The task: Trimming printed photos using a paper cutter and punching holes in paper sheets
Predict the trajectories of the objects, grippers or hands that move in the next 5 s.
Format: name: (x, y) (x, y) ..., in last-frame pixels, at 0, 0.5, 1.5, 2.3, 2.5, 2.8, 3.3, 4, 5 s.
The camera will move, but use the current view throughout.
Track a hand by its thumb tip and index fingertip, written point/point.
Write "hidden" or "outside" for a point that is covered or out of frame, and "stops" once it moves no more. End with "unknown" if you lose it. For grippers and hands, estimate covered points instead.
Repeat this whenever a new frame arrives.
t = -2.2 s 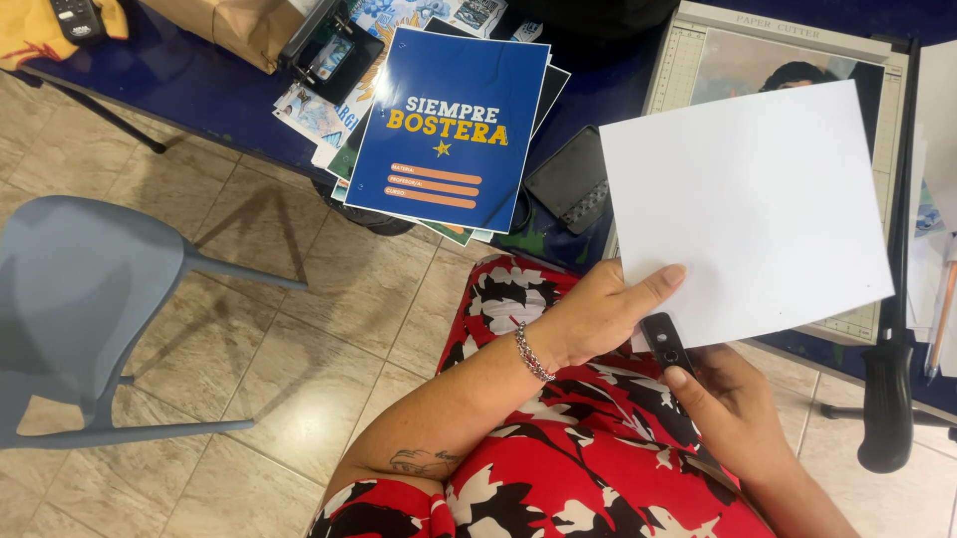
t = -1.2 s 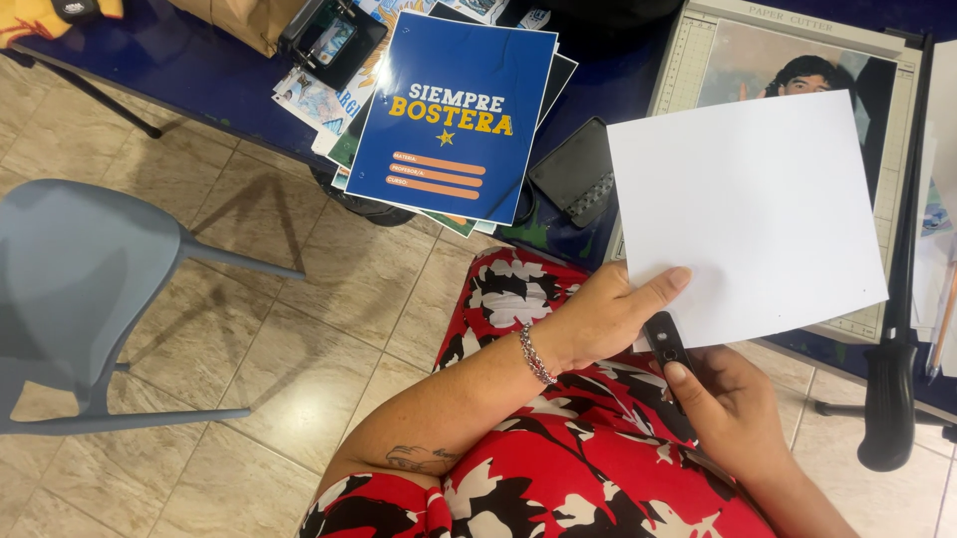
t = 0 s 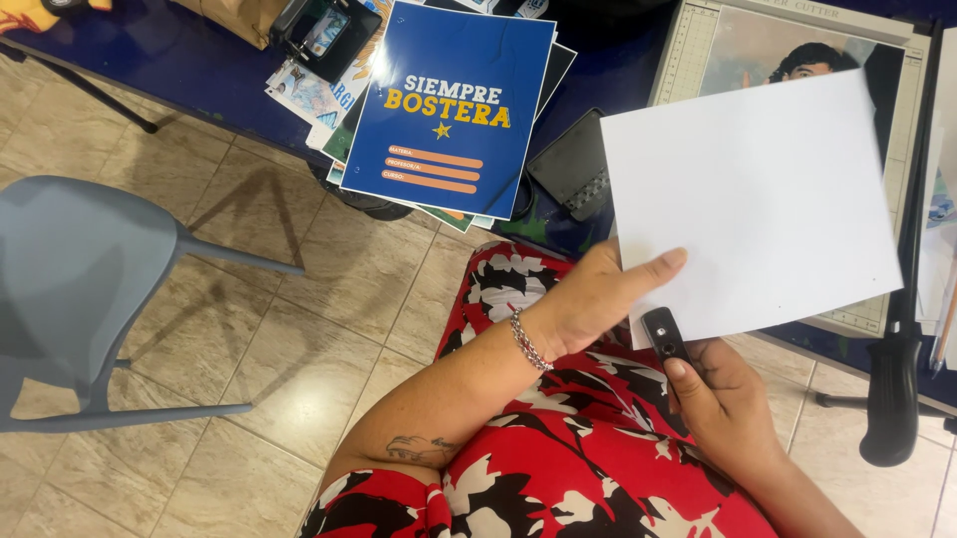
white-backed printed sheet: (749, 211) (741, 185) (716, 204) (730, 203) (731, 198) (724, 196) (715, 197) (724, 191) (726, 201)
black handheld hole punch: (668, 344) (684, 342) (716, 334) (719, 334) (718, 332) (719, 332) (716, 330) (732, 326) (712, 341)
left hand: (680, 259)/(699, 243) (649, 237)/(664, 204) (616, 246)/(629, 203) (619, 249)/(631, 206) (622, 246)/(629, 208) (622, 241)/(630, 212) (612, 239)/(619, 202) (621, 243)/(626, 203) (610, 242)/(621, 196)
right hand: (672, 361)/(674, 381) (694, 357)/(667, 331) (717, 350)/(698, 359) (720, 347)/(715, 360) (720, 346)/(716, 358) (732, 353)/(706, 350) (726, 350)/(698, 339) (743, 346)/(702, 324) (723, 356)/(689, 346)

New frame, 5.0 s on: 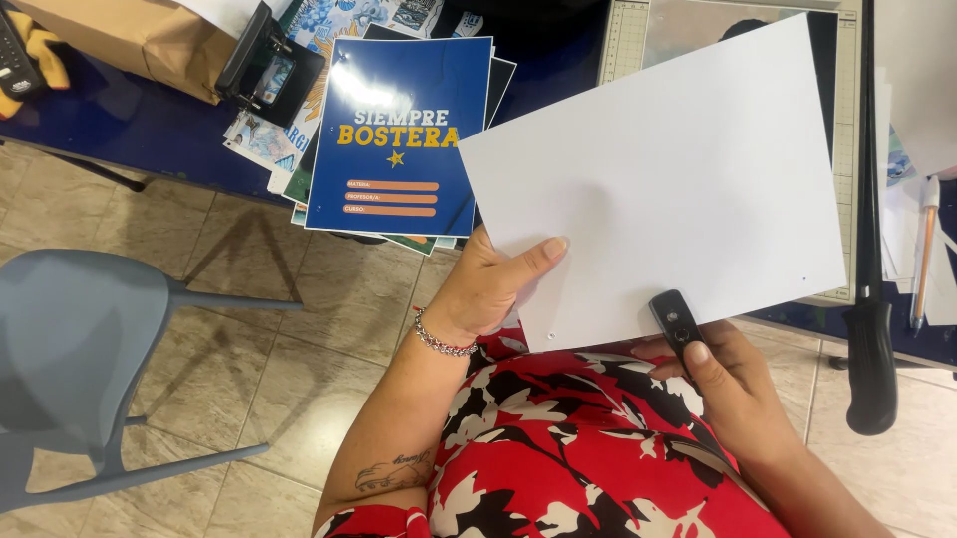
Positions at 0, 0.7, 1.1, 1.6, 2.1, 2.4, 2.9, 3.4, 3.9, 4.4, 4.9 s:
white-backed printed sheet: (662, 193) (652, 197) (648, 198) (641, 199) (672, 180) (710, 194) (689, 179) stops
black handheld hole punch: (682, 329) (678, 330) (677, 330) (674, 329) (683, 315) (673, 317) (673, 307) stops
left hand: (558, 248)/(564, 201) (552, 249)/(557, 203) (553, 251)/(560, 208) (552, 250)/(560, 203) (624, 385)/(644, 293) (649, 254)/(655, 263) (641, 258)/(646, 272) (638, 260)/(651, 259) (636, 260)/(645, 244) stops
right hand: (692, 343)/(663, 336) (687, 345)/(658, 337) (687, 347)/(661, 345) (681, 344)/(665, 354) (683, 335)/(655, 331) (675, 330)/(641, 334) (670, 328)/(639, 318) (669, 322)/(653, 291) (671, 322)/(634, 312) (671, 323)/(635, 335) (670, 320)/(639, 340)

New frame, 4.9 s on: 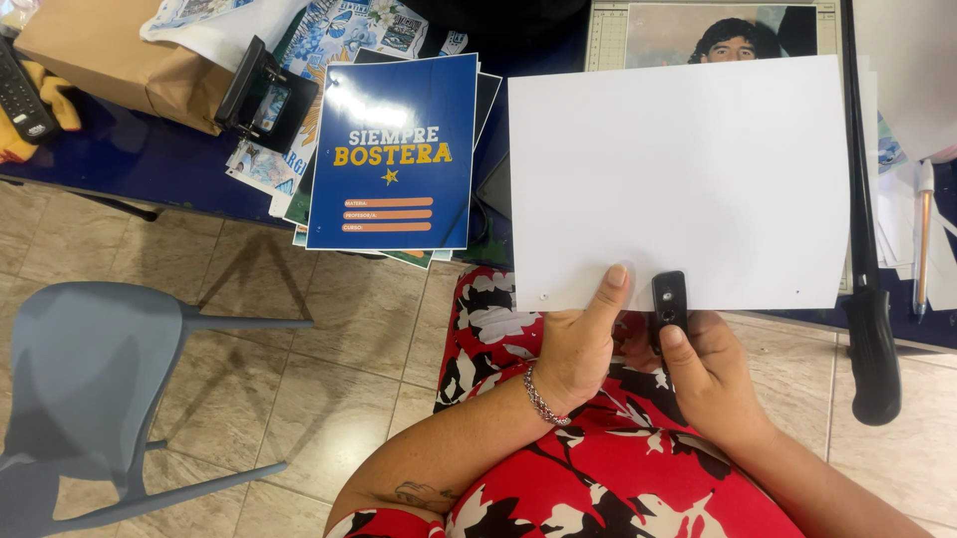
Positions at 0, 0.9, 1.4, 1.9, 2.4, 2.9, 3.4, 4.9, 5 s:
white-backed printed sheet: (676, 187) (649, 189) (603, 177) (598, 183) (596, 181) (587, 202) (594, 218) (566, 186) (567, 189)
black handheld hole punch: (670, 309) (662, 319) (730, 300) (731, 301) (726, 300) (724, 301) (693, 301) (674, 308) (673, 308)
left hand: (620, 269)/(628, 255) (627, 276)/(649, 335) (567, 263)/(567, 334) (559, 266)/(592, 326) (557, 269)/(574, 332) (629, 343)/(602, 367) (668, 290)/(670, 374) (633, 275)/(665, 282) (633, 276)/(663, 288)
right hand: (665, 324)/(638, 344) (668, 340)/(643, 339) (733, 321)/(704, 297) (729, 319)/(699, 297) (724, 315)/(690, 311) (725, 313)/(714, 335) (695, 315)/(678, 334) (682, 324)/(652, 309) (681, 324)/(650, 310)

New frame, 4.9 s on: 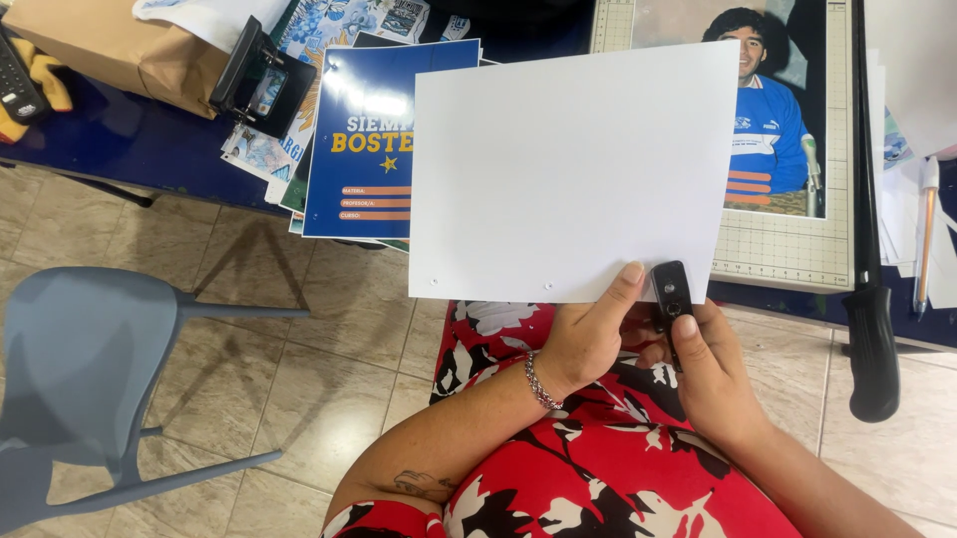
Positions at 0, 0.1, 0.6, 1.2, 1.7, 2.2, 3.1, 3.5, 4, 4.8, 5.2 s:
white-backed printed sheet: (568, 176) (569, 179) (566, 180) (563, 184) (565, 192) (579, 188) (516, 169) (560, 188) (564, 202) (588, 193) (577, 194)
black handheld hole punch: (674, 302) (674, 302) (670, 303) (669, 305) (676, 304) (687, 296) (823, 236) (832, 236) stops
left hand: (634, 267)/(666, 275) (634, 268)/(664, 281) (632, 271)/(660, 289) (633, 278)/(663, 274) (640, 281)/(665, 292) (632, 291)/(570, 336) (602, 268)/(602, 292) (659, 312)/(670, 293) (671, 323)/(669, 299) (662, 311)/(662, 293) (670, 319)/(670, 298)
right hand: (682, 318)/(651, 303) (681, 318)/(649, 304) (674, 317)/(649, 328) (673, 319)/(661, 345) (679, 317)/(674, 342) (686, 306)/(679, 336) (790, 273)/(887, 209) (692, 303)/(703, 299) (688, 311)/(696, 311) (695, 314)/(712, 315) (690, 312)/(701, 306)

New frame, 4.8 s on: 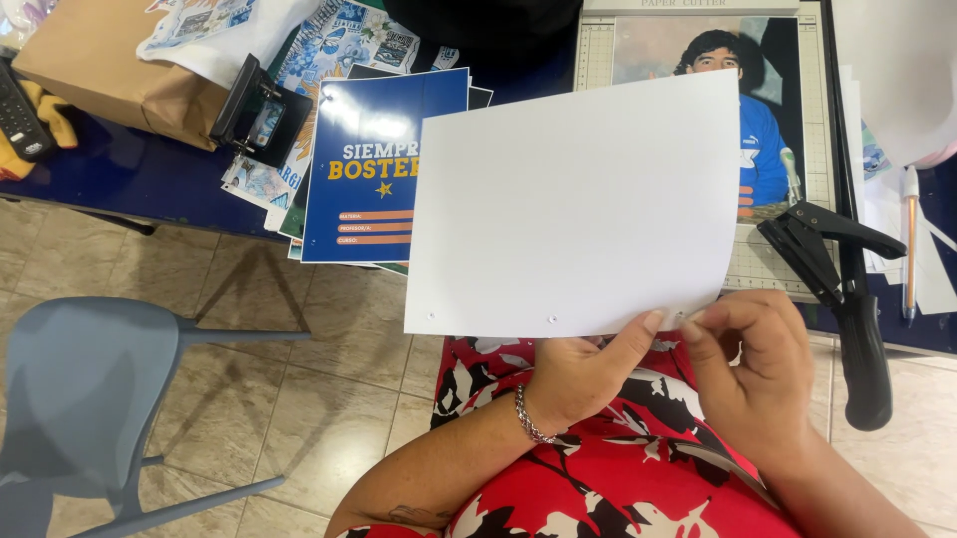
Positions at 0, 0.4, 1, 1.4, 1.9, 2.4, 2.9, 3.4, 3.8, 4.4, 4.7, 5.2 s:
white-backed printed sheet: (579, 209) (568, 211) (584, 196) (605, 202) (607, 188) (600, 189) (594, 178) (583, 171) (565, 183) (617, 187) (592, 228) outside
left hand: (655, 322)/(656, 304) (664, 330)/(662, 309) (659, 337)/(654, 328) (649, 346)/(637, 349) (628, 333)/(616, 326) (614, 326)/(598, 302) (610, 325)/(594, 293) (608, 320)/(593, 302) (599, 313)/(579, 304) (536, 297)/(536, 272) (533, 334)/(539, 315) outside
right hand: (689, 324)/(706, 324) (685, 323)/(694, 316) (678, 333)/(682, 324) (669, 345)/(673, 337) (640, 325)/(644, 323) (622, 321)/(627, 316) (631, 318)/(634, 313) (632, 314)/(634, 314) (646, 345)/(665, 363) (648, 325)/(637, 305) (637, 434)/(642, 433) outside

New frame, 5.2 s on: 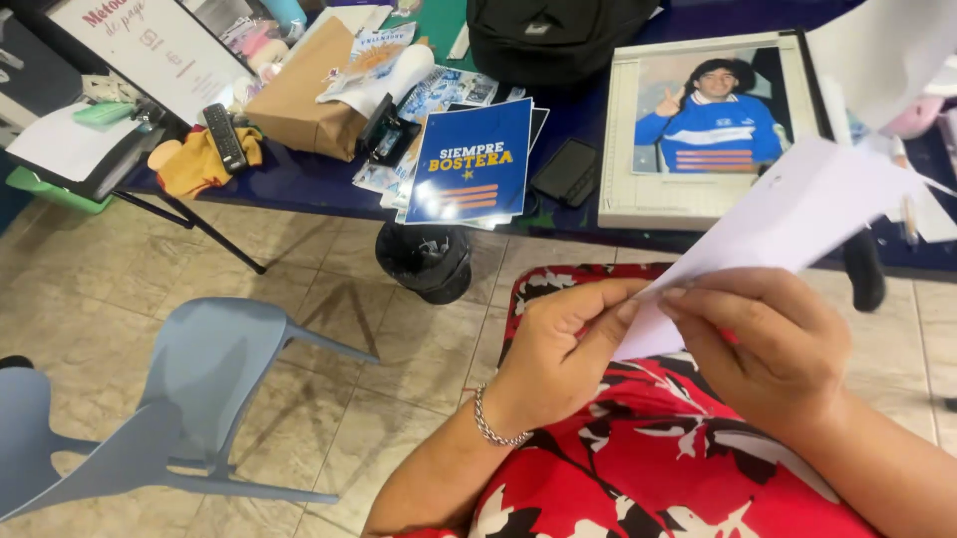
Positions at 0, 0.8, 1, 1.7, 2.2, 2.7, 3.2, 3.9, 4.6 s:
white-backed printed sheet: (770, 227) (857, 285) (879, 288) (876, 297) (872, 297) (840, 283) (850, 278) (812, 286) (780, 316)
left hand: (632, 310)/(659, 286) (735, 353)/(755, 338) (735, 344)/(760, 332) (734, 332)/(740, 335) (722, 329)/(739, 322) (736, 341)/(738, 341) (730, 344)/(741, 333) (717, 332)/(712, 338) (701, 315)/(717, 289)
right hand: (676, 296)/(680, 298) (765, 329)/(777, 342) (769, 321)/(775, 332) (769, 319)/(771, 323) (767, 321)/(779, 333) (773, 325)/(775, 326) (771, 322)/(774, 329) (760, 336)/(765, 349) (886, 263)/(899, 243)

